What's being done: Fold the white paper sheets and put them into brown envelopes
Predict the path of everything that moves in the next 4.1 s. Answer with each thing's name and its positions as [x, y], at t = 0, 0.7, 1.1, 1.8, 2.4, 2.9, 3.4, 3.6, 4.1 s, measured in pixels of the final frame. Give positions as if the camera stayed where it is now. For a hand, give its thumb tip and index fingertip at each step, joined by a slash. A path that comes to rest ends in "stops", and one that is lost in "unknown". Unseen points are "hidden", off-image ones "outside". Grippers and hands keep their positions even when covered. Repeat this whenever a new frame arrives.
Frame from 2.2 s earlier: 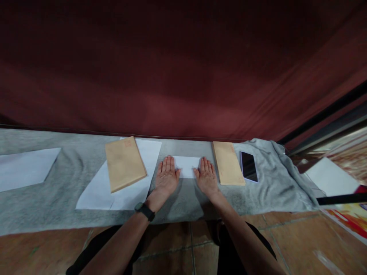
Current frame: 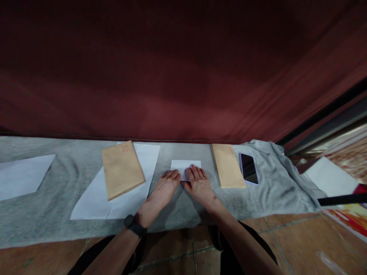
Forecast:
left hand: [174, 182]/[181, 179] [177, 166]/[177, 165] [174, 171]/[173, 159] [186, 176]/[186, 166] [190, 184]/[185, 169] [188, 183]/[186, 169] [183, 179]/[183, 167] [183, 179]/[178, 166] [181, 180]/[176, 166]
right hand: [185, 183]/[187, 169] [202, 163]/[201, 168] [201, 167]/[200, 159] [189, 180]/[187, 168] [197, 168]/[195, 162] [197, 168]/[196, 163] [187, 177]/[190, 166] [190, 177]/[194, 165] [194, 177]/[199, 166]

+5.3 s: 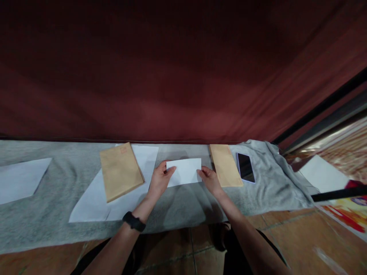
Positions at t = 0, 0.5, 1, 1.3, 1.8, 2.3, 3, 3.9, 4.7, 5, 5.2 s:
left hand: [176, 168]/[174, 164] [174, 174]/[178, 163] [191, 189]/[193, 177] [195, 194]/[195, 181] [194, 196]/[196, 183] [185, 189]/[184, 175] [177, 180]/[173, 167] [181, 178]/[174, 165] [182, 186]/[175, 169] [182, 185]/[177, 168] [184, 184]/[181, 169]
right hand: [199, 171]/[196, 175] [197, 174]/[196, 176] [198, 173]/[198, 175] [197, 172]/[197, 168] [187, 178]/[185, 170] [190, 179]/[191, 167] [193, 178]/[196, 167] [190, 177]/[194, 165] [201, 175]/[198, 172] [196, 174]/[194, 167] [187, 175]/[185, 167]

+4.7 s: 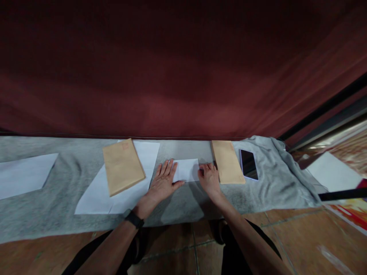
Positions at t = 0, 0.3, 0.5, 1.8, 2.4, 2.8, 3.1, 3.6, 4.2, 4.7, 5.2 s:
brown envelope with red stamp mark: [123, 166] [123, 166] [123, 166] [123, 166] [123, 166] [123, 166] [119, 167] [123, 165] [150, 158] [158, 163] [166, 163]
left hand: [182, 182]/[176, 165] [183, 181]/[178, 164] [185, 180]/[182, 165] [180, 184]/[182, 171] [170, 179]/[168, 168] [125, 171]/[102, 165] [119, 174]/[97, 165] [116, 170]/[115, 167] [163, 175]/[160, 171] [169, 181]/[167, 175] [177, 187]/[179, 190]
right hand: [201, 171]/[199, 169] [197, 170]/[195, 163] [188, 171]/[186, 163] [181, 180]/[181, 167] [184, 178]/[188, 165] [183, 179]/[188, 165] [183, 178]/[188, 165] [183, 178]/[187, 165] [178, 170]/[173, 167] [180, 173]/[179, 169] [188, 167]/[187, 167]

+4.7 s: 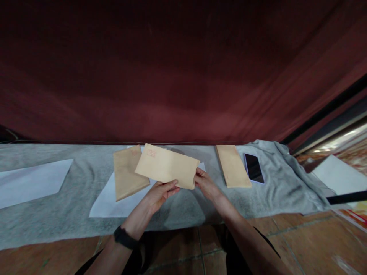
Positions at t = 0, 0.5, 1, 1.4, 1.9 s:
brown envelope with red stamp mark: [167, 167] [175, 167] [173, 183] [175, 182] [179, 180]
left hand: [179, 183]/[176, 178] [186, 190]/[188, 193] [182, 200]/[183, 170] [181, 196]/[184, 169] [182, 194]/[188, 170]
right hand: [188, 176]/[187, 172] [196, 171]/[195, 171] [193, 179]/[190, 175] [196, 179]/[194, 174] [205, 171]/[209, 171]

